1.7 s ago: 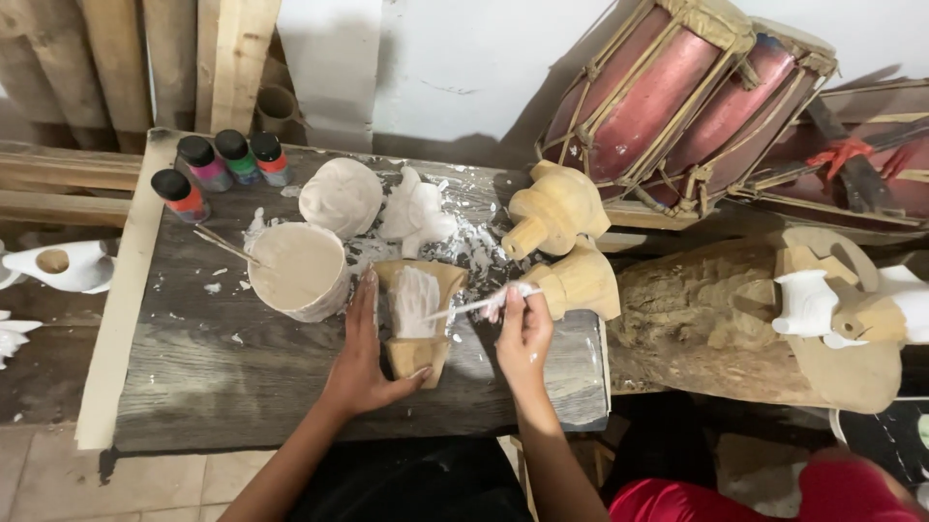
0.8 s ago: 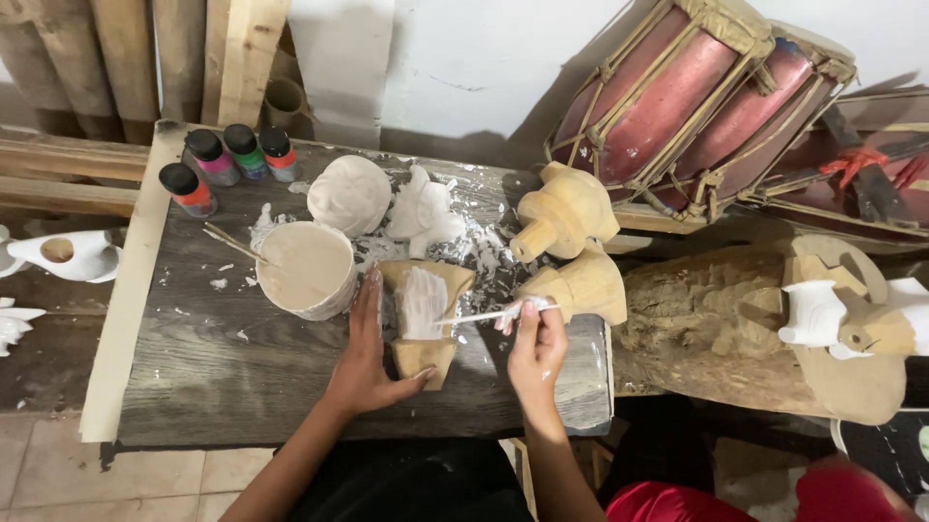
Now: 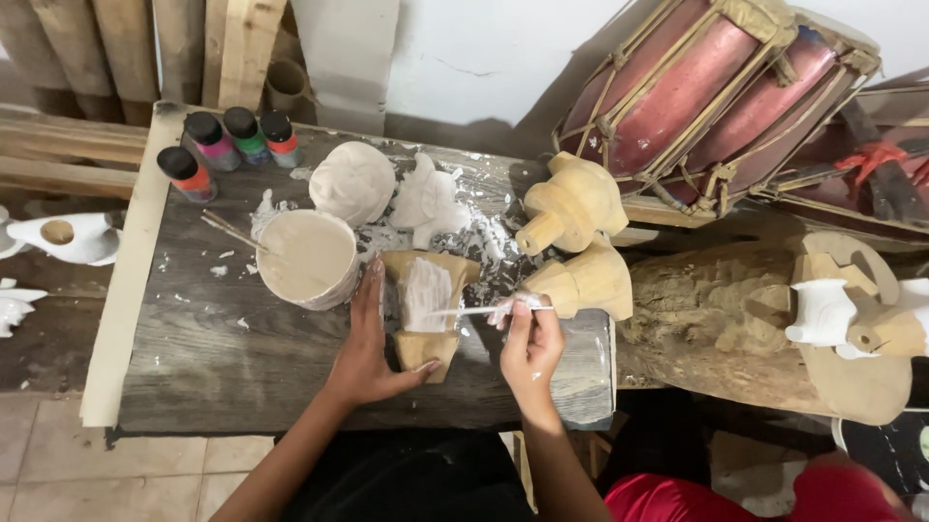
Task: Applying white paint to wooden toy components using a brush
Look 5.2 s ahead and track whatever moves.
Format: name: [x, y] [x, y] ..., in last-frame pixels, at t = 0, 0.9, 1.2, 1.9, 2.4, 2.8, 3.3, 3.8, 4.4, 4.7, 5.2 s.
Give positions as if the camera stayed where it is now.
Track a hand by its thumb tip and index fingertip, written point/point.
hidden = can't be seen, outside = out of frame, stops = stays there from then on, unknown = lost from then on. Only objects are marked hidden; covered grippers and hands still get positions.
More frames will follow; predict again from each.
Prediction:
thin white paintbrush: [488, 310] [449, 323] [454, 320] [477, 299] [488, 308] [494, 293] [480, 257] [494, 283] [498, 314] [508, 279] [508, 322]
right hand: [522, 301]/[504, 310] [469, 316]/[460, 324] [477, 312]/[466, 320] [506, 288]/[490, 297] [526, 293]/[506, 303] [528, 286]/[509, 298] [517, 248]/[499, 261] [528, 273]/[512, 279] [540, 306]/[519, 314] [547, 271]/[527, 274] [547, 313]/[525, 322]

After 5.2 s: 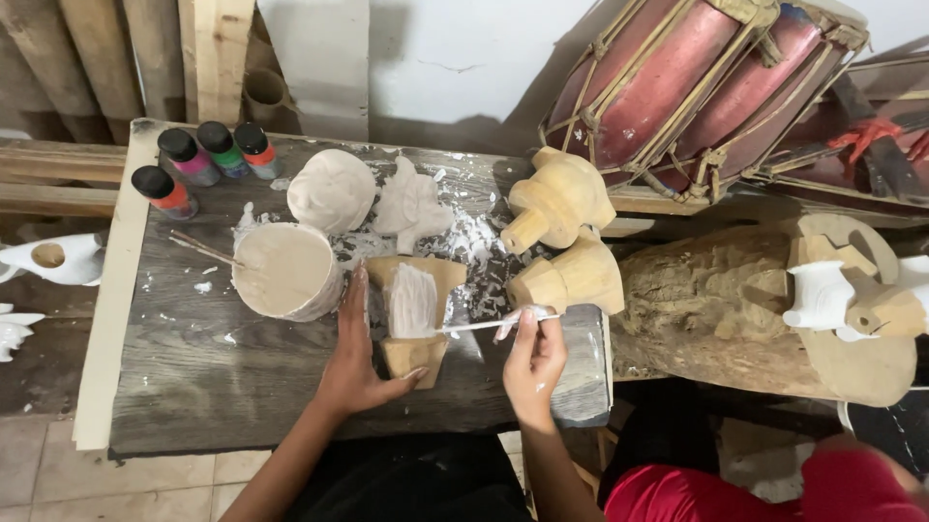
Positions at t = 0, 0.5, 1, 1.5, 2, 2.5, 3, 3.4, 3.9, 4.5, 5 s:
thin white paintbrush: [493, 323] [491, 263] [498, 326] [502, 323] [497, 299] [501, 290] [500, 293] [498, 303] [491, 263] [487, 265] [477, 259]
right hand: [532, 313]/[511, 323] [529, 253]/[508, 263] [534, 316]/[516, 323] [541, 312]/[519, 322] [538, 289]/[518, 299] [540, 279]/[519, 290] [539, 288]/[521, 291] [535, 292]/[516, 298] [532, 252]/[512, 261] [517, 250]/[501, 258] [507, 242]/[493, 256]

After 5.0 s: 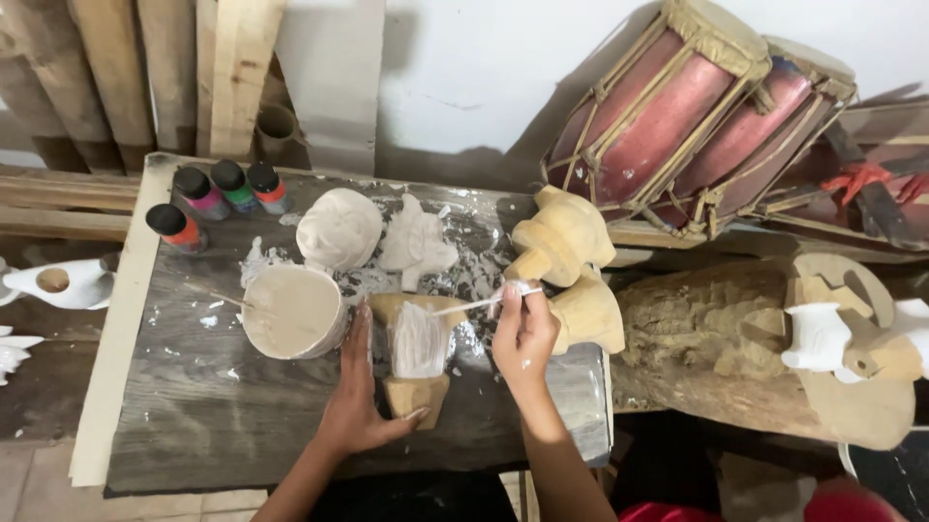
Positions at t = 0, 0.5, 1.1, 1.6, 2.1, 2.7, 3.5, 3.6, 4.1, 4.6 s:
thin white paintbrush: [483, 303] [480, 292] [465, 286] [452, 271] [439, 260] [434, 255] [434, 283] [428, 269] [422, 297] [404, 281]
right hand: [513, 288]/[499, 300] [504, 277]/[492, 293] [488, 268]/[480, 281] [472, 251]/[468, 266] [455, 241]/[453, 258] [446, 238]/[454, 262] [441, 260]/[447, 278] [436, 248]/[454, 270] [425, 278]/[435, 301] [405, 255]/[420, 273]

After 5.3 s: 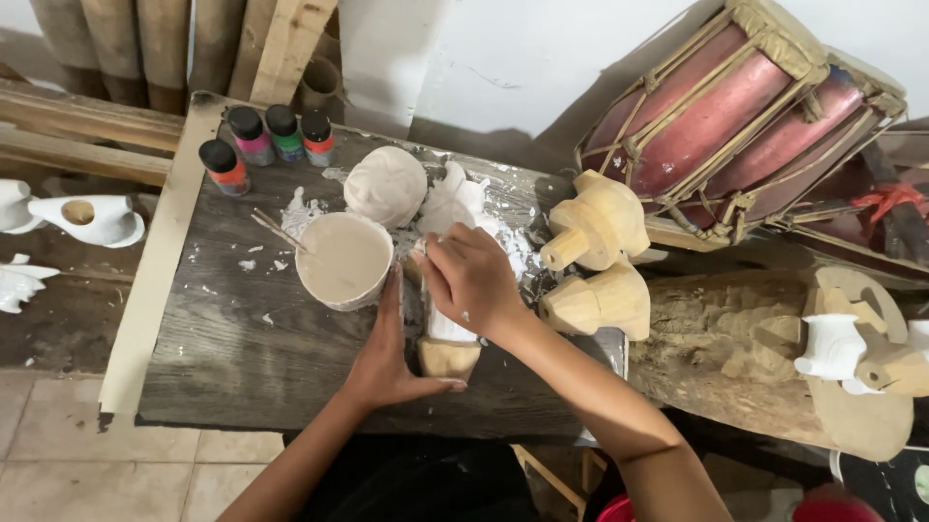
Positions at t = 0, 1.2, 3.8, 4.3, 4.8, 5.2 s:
thin white paintbrush: [424, 278] [449, 284] [496, 269] [497, 275] [519, 289] [504, 286]
right hand: [420, 256]/[427, 255] [455, 276]/[473, 300] [512, 250]/[518, 280] [514, 257]/[514, 285] [539, 281]/[523, 301] [524, 284]/[511, 300]

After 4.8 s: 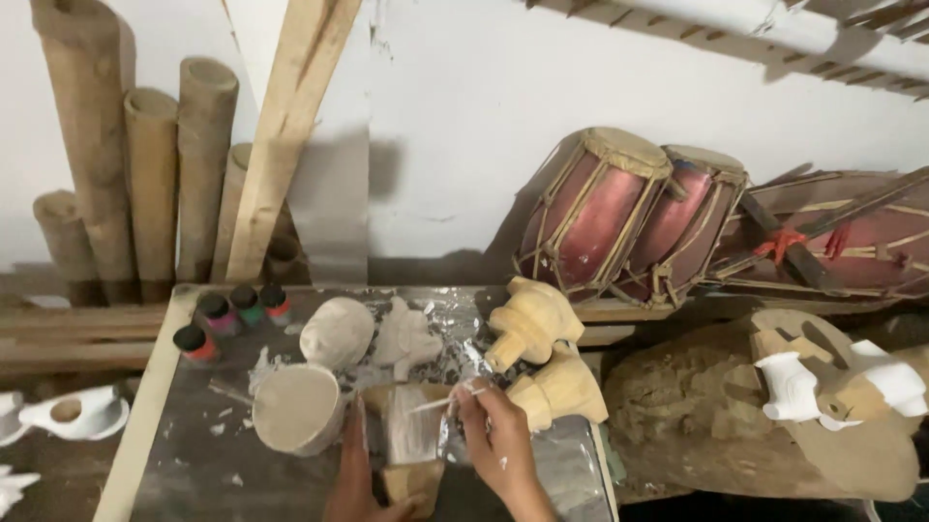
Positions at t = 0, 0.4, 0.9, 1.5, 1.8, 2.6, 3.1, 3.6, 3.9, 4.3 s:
thin white paintbrush: [446, 402] [432, 402] [434, 411] [460, 403] [458, 378] [455, 431] [436, 401] [439, 421] [429, 371] [449, 454]
left hand: [423, 488]/[355, 401] [428, 493]/[358, 406] [426, 496]/[359, 409] [427, 503]/[359, 411] stops
right hand: [460, 391]/[454, 411] [446, 396]/[442, 413] [450, 404]/[444, 403] [480, 380]/[472, 393] [478, 359]/[473, 375] [481, 409]/[468, 420] [462, 393]/[447, 404] [461, 402]/[453, 405] [446, 355]/[440, 369] [452, 445]/[444, 447]

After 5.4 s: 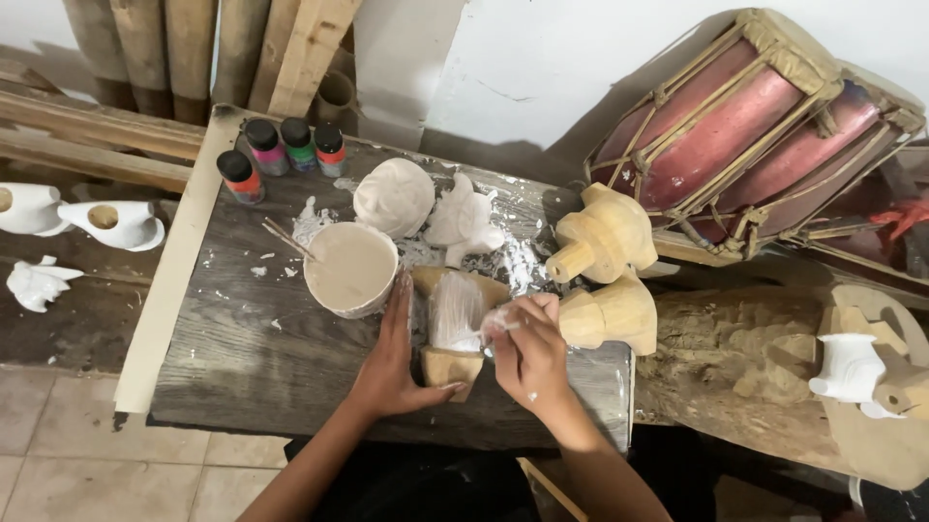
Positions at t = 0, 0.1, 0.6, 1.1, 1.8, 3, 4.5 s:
thin white paintbrush: [485, 331] [479, 310] [472, 295] [455, 276] [482, 257] [508, 279] [530, 328]
right hand: [497, 319]/[489, 340] [500, 296]/[489, 315] [468, 292]/[472, 303] [450, 281]/[456, 285] [495, 242]/[489, 260] [534, 264]/[517, 277] [567, 322]/[547, 326]

